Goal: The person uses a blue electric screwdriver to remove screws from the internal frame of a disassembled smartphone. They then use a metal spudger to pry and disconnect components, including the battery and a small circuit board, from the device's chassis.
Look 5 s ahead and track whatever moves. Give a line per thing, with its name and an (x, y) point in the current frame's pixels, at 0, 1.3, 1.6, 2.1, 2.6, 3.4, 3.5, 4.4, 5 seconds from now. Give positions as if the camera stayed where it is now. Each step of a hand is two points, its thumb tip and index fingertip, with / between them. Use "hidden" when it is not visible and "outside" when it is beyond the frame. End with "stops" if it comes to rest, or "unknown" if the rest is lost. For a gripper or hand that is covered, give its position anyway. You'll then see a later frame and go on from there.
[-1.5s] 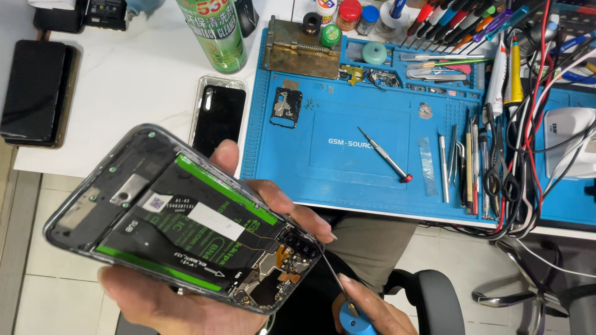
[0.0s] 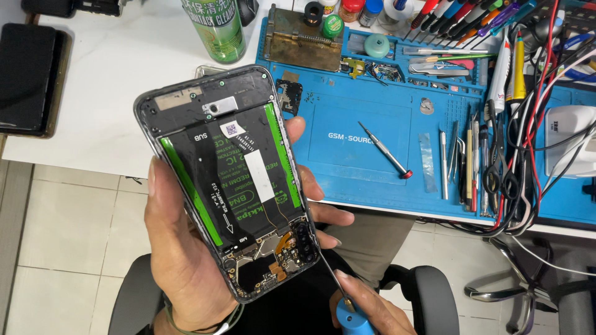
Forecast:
opened smartphone with green-edged battery: (231, 184) (254, 204) (273, 225) (291, 233) (295, 210) (329, 165) (327, 158) (323, 150) (323, 150)
blue electric screwdriver: (354, 320) (358, 313) (360, 307) (366, 299) (402, 245) (410, 248) (406, 251) (408, 288) (404, 243)
left hand: (160, 172)/(296, 131) (191, 185)/(317, 152) (216, 206)/(333, 179) (241, 212)/(340, 193) (266, 176)/(334, 176) (337, 157)/(344, 131) (334, 153)/(349, 130) (283, 125)/(299, 65) (270, 131)/(290, 77)
right hand: (341, 328)/(339, 276) (345, 322)/(345, 270) (347, 314)/(351, 267) (350, 304)/(353, 246) (384, 242)/(401, 176) (407, 227)/(426, 190) (403, 229)/(421, 192) (406, 269)/(424, 234) (401, 221)/(418, 190)

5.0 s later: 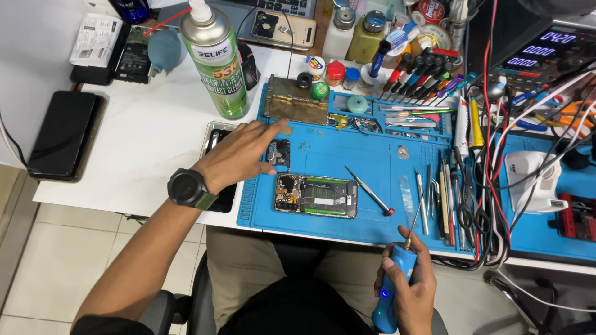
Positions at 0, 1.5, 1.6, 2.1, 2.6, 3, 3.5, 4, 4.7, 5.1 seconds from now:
blue electric screwdriver: (394, 283) (388, 282) (392, 283) (328, 312) (358, 307) (367, 306) (382, 311) (386, 311) (395, 305) (391, 322)
black motherboard cover plate: (278, 154) (271, 148) (289, 150) (323, 197) (309, 216) (312, 212) (315, 226) (317, 231) (316, 237) (330, 232)
left hand: (272, 179)/(289, 135) (275, 180)/(282, 128) (283, 184)/(282, 122) (290, 227)/(318, 177) (272, 240)/(310, 193) (326, 228)/(326, 198) (330, 241)/(329, 210) (331, 247)/(332, 224) (330, 252)/(334, 232) (333, 256)/(316, 204)
right hand: (389, 261)/(405, 232) (382, 262)/(397, 232) (383, 267)/(404, 232) (310, 327)/(318, 264) (338, 318)/(351, 260) (352, 317)/(352, 262) (366, 326)/(359, 268) (372, 327)/(362, 269) (382, 322)/(376, 264) outside/(369, 281)

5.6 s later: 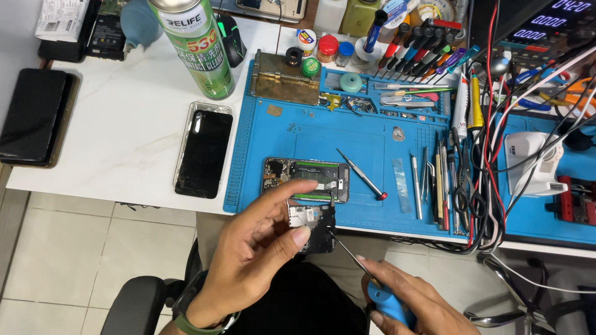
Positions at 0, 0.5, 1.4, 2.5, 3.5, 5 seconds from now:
blue electric screwdriver: (389, 304) (393, 301) (397, 302) (379, 294) (347, 277) (401, 241)
black motherboard cover plate: (312, 225) (316, 240) (324, 242) (356, 230) (305, 206) (259, 124)
left hand: (307, 236)/(315, 188) (309, 249)/(326, 209) (312, 253)/(309, 214) (355, 252)/(330, 227) (298, 222)/(275, 198) (291, 207)/(279, 152)
right hand: (375, 320)/(364, 264) (379, 315)/(366, 259) (381, 326)/(377, 261) (377, 314)/(374, 255) (336, 287)/(340, 226) (403, 220)/(407, 202)

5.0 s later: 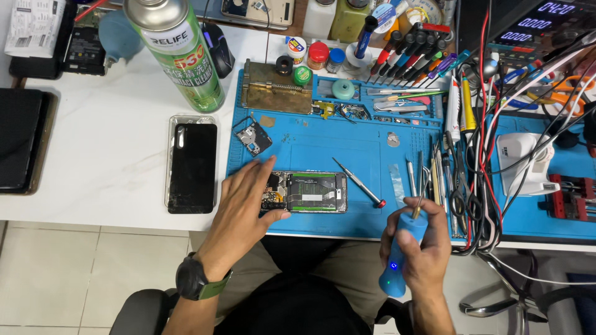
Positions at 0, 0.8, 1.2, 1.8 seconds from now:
blue electric screwdriver: (402, 249) (389, 118) stops
left hand: (289, 221)/(275, 166) (295, 232)/(276, 165) (292, 232)/(270, 173) (283, 225)/(263, 170)
right hand: (406, 232)/(408, 212) (391, 113)/(399, 91) (387, 127)/(405, 91) (360, 200)/(373, 192)

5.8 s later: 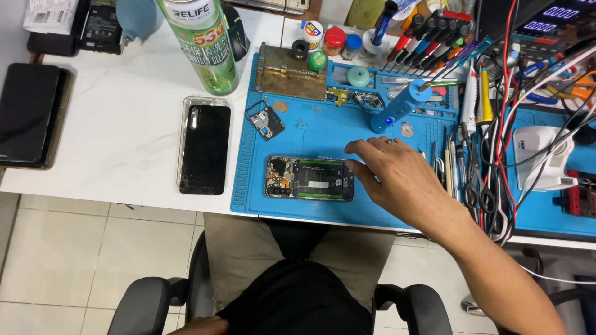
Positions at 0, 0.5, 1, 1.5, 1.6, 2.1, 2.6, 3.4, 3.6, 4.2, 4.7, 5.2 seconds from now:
small silver screwdriver with red cap: hidden hidden hidden hidden (350, 175) (354, 173) (357, 172) (366, 171) stops
left hand: (222, 334)/(221, 333) outside (325, 257)/(319, 255) (353, 255)/(341, 206) (351, 252)/(341, 206) (344, 250)/(341, 206) (340, 208)/(340, 198) (294, 137)/(291, 139) (299, 134)/(296, 136) (300, 137)/(307, 125) (351, 215)/(344, 184) (348, 214)/(341, 186)
right hand: (352, 170)/(350, 158) (349, 168)/(349, 154) (344, 172)/(361, 165) (338, 174)/(359, 161) (349, 162)/(353, 164) (344, 171)/(360, 157) (363, 176)/(357, 171) (377, 171)/(375, 175) (379, 169)/(376, 172) (363, 161)/(360, 160) (357, 174)/(352, 147) (371, 176)/(358, 162)

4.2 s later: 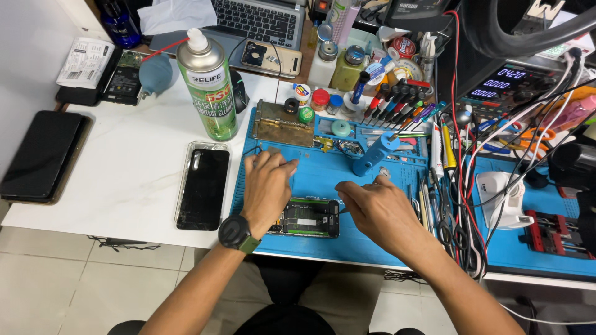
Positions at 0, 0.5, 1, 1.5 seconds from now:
left hand: (291, 179)/(296, 169) (337, 251)/(329, 222) stops
right hand: (346, 200)/(343, 199) (341, 212)/(336, 188) (353, 214)/(342, 201) (352, 212)/(340, 200)

